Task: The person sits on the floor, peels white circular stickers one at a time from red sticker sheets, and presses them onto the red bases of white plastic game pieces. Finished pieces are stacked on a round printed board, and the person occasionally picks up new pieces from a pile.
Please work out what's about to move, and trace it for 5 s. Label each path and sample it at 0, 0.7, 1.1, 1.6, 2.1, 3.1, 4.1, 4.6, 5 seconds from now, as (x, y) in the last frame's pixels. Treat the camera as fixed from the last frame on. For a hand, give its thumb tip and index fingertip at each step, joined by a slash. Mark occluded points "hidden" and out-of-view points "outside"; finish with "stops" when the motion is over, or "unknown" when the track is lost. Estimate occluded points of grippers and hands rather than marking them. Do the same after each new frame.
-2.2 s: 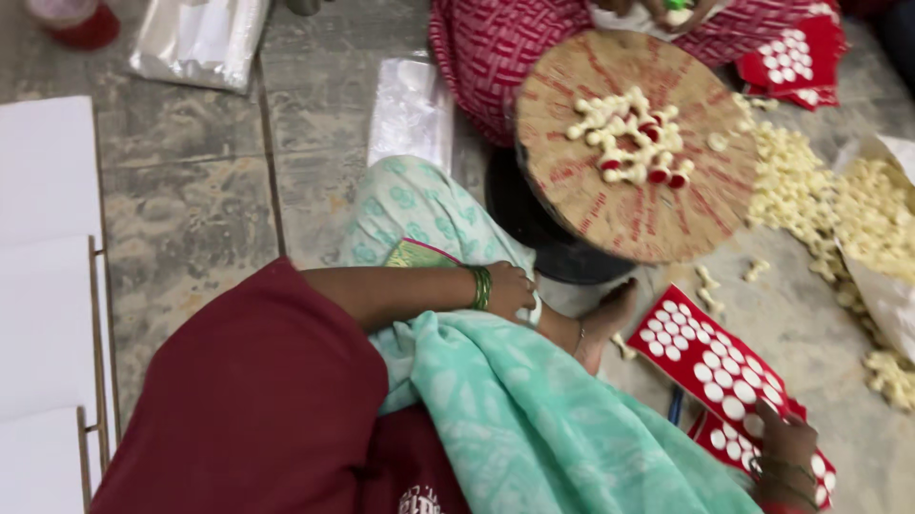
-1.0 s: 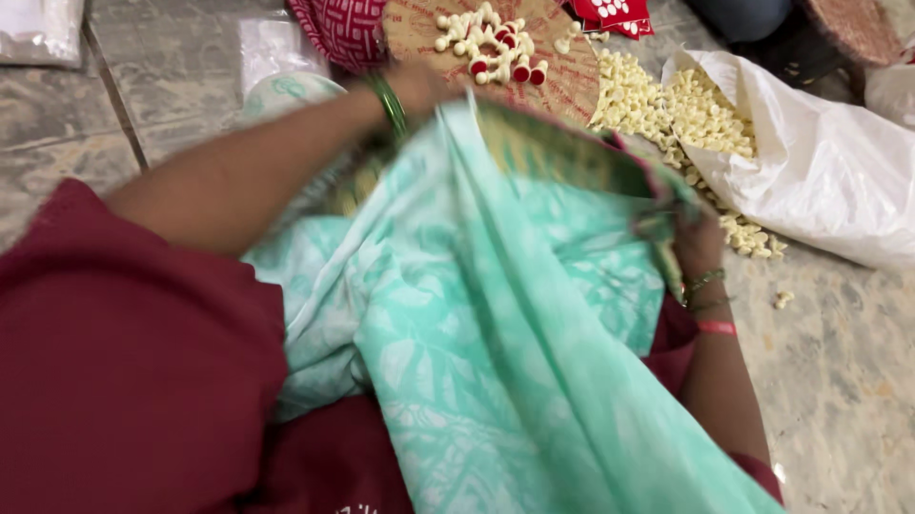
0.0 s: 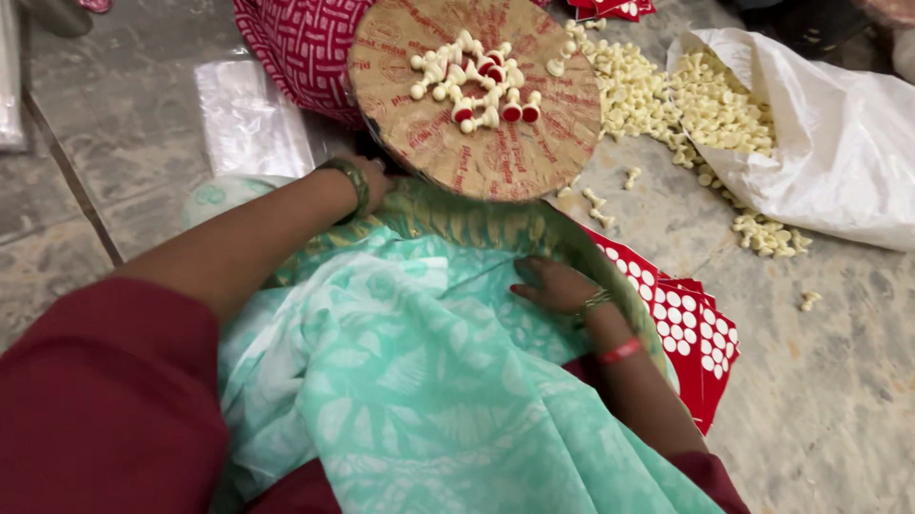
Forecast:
red sticker sheet with white circles: (632, 280) (632, 280) (632, 280) (632, 280) (610, 272) (559, 115) (477, 148) (485, 135) (478, 155)
bunch of cream chess pieces with red bases: (475, 83) (474, 88) (483, 207) (473, 291) stops
cream plastic chess piece: (556, 66) (556, 66) (556, 66) (556, 66) (556, 66) hidden (566, 63) (442, 135) (422, 108)
cream plastic chess piece: hidden (546, 35) (546, 35) (546, 35) (546, 35) hidden (556, 29) (421, 90) (398, 109)
left hand: (372, 207)/(395, 190) (496, 9)/outside (492, 135)/(482, 118) (500, 151)/(491, 153) (486, 124)/(478, 119) (407, 36)/(454, 58) (431, 87)/(426, 76) (447, 92)/(433, 81) (420, 94)/(435, 102)
right hand: (513, 291)/(515, 265) (482, 35)/(491, 2) (487, 160)/(483, 124) (661, 185)/(667, 181) (606, 243)/(631, 239) (614, 108)/(620, 87) (560, 2)/(561, 4) (439, 82)/(416, 69) (474, 129)/(476, 112)

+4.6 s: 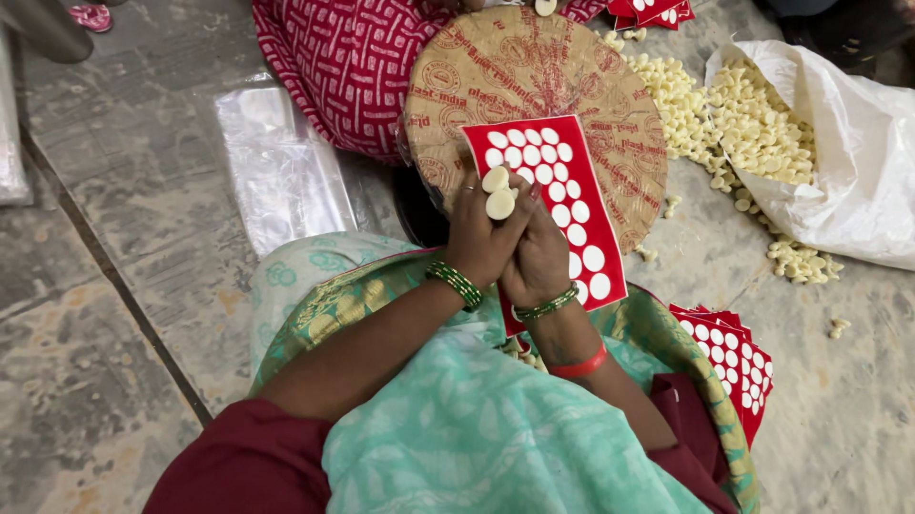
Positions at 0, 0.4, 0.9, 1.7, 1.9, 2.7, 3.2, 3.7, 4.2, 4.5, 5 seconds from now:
red sticker sheet with white circles: (550, 214) (545, 235) (543, 243) (551, 241) (553, 243) (562, 244) (555, 220) (557, 226) (552, 222) stops
cream plastic chess piece: (500, 204) (478, 174) (508, 247) (494, 218) (493, 234) (518, 244) (504, 234) (499, 229) (502, 236) stops
cream plastic chess piece: (495, 180) (464, 191) (488, 234) (470, 212) (472, 222) (489, 225) (478, 218) (476, 212) (480, 216) stops
left hand: (533, 198)/(512, 178) (496, 188)/(508, 191) (500, 250)/(510, 232) (485, 230)/(494, 213) (488, 244)/(492, 226) (519, 255)/(521, 237) (513, 239)/(508, 227) (508, 235)/(504, 220) (508, 245)/(509, 228) (512, 241)/(502, 231) (510, 237)/(502, 232)
right hand: (525, 188)/(499, 171) (559, 234)/(560, 215) (558, 234)/(563, 221) (504, 249)/(520, 209) (515, 250)/(526, 216) (543, 262)/(552, 238) (526, 251)/(535, 228) (528, 247)/(538, 226) (531, 251)/(537, 236) (529, 247)/(534, 237) (533, 240)/(534, 237)

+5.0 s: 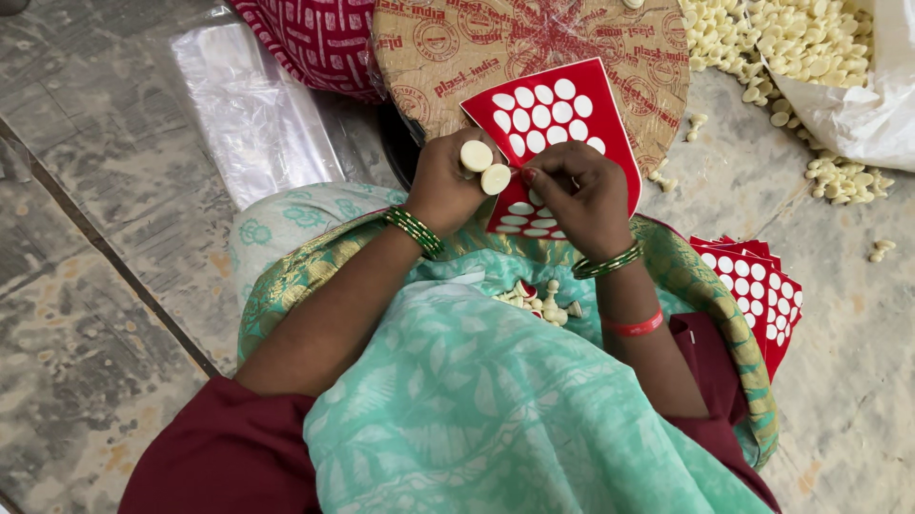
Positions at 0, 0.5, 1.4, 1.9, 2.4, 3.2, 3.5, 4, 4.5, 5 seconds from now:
red sticker sheet with white circles: (552, 148) (554, 150) (561, 166) (569, 158) (569, 156) (587, 158) (576, 158) (579, 162) (572, 167) (562, 173)
cream plastic chess piece: (495, 178) (493, 172) (502, 169) (510, 166) (510, 164) (493, 170) (491, 168) (491, 172) (545, 275) hidden
cream plastic chess piece: (476, 156) (475, 150) (485, 147) (491, 144) (492, 144) (482, 146) (475, 146) (479, 147) (483, 155) (498, 179)
left hand: (507, 174)/(496, 169) (510, 174)/(499, 161) (517, 175)/(507, 152) (522, 170)/(510, 147) (518, 171)/(510, 149) (512, 168)/(499, 157) (505, 170)/(498, 158) (504, 172)/(491, 159) (511, 178)/(499, 149) (532, 194)/(532, 165)
right hand: (531, 175)/(532, 172) (523, 192)/(531, 166) (588, 148)/(594, 146) (513, 178)/(520, 187) (507, 180)/(517, 184) (504, 158)/(509, 157) (509, 145)/(504, 159) (484, 178)/(495, 158) (567, 286)/(566, 266) (535, 225)/(567, 165)

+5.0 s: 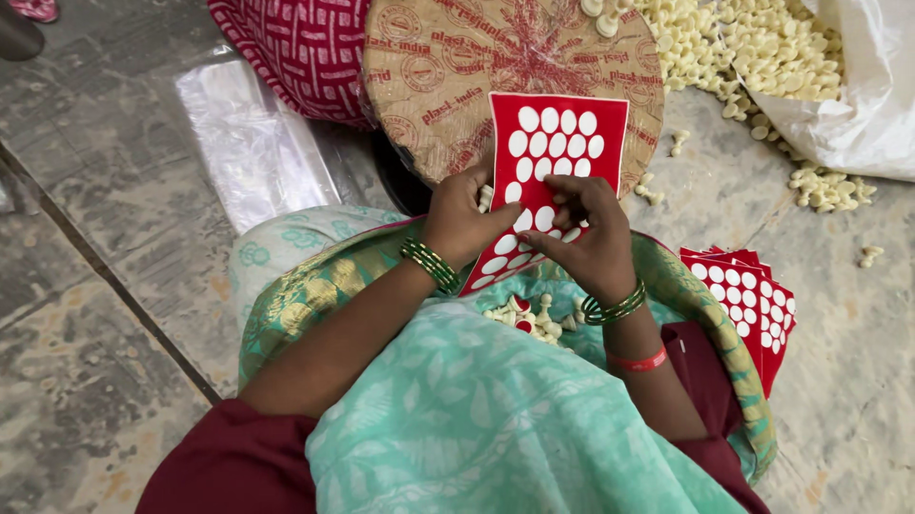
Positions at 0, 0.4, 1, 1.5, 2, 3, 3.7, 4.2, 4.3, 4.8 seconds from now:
red sticker sheet with white circles: (546, 188) (536, 207) (532, 204) (528, 182) (533, 182) (539, 177) (536, 183) stops
cream plastic chess piece: (486, 197) (491, 194) (491, 198) (429, 145) (492, 186) (497, 186) (493, 187) (480, 190) (476, 190) (575, 297)
left hand: (519, 209)/(518, 183) (522, 202)/(530, 191) (525, 201)/(528, 188) (488, 160)/(441, 93) (519, 180)/(494, 146) (514, 174)/(500, 151) (517, 182)/(495, 150) (509, 191)/(487, 139) (502, 196)/(485, 128) (513, 211)/(498, 129)
right hand: (522, 239)/(550, 181) (522, 231)/(546, 187) (541, 213)/(543, 190) (542, 176)/(539, 167) (530, 191)/(539, 184) (501, 199)/(505, 194) (541, 187)/(535, 172) (486, 190)/(485, 175) (474, 203)/(475, 177) (579, 316)/(600, 306)

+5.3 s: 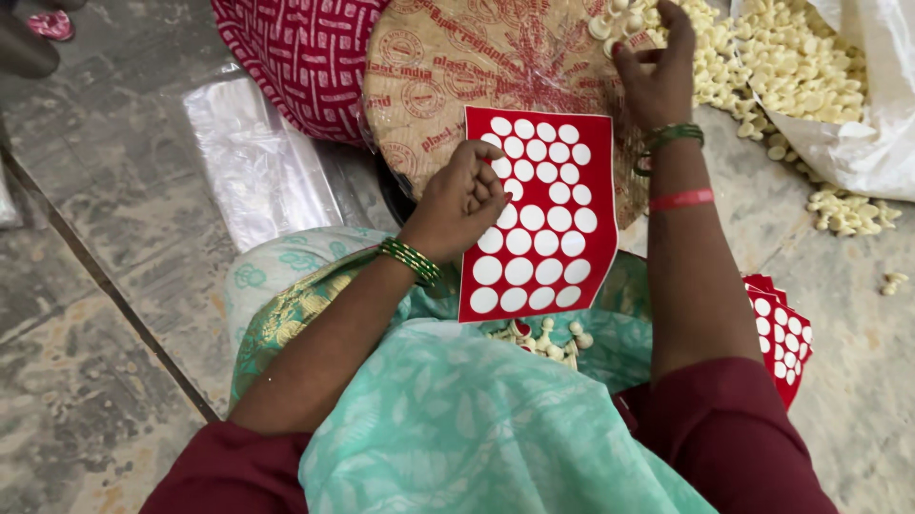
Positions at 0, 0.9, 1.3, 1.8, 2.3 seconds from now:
small handful of cream chess pieces: (609, 34) (480, 182) (468, 163) (485, 172) (485, 167)
left hand: (504, 199)/(497, 160) (488, 170)/(492, 165) (505, 173)/(458, 146) (535, 187)/(491, 161) (540, 186)/(487, 158)
right hand: (616, 46)/(655, 6) (501, 215)/(514, 183) (546, 187)/(566, 167) stops

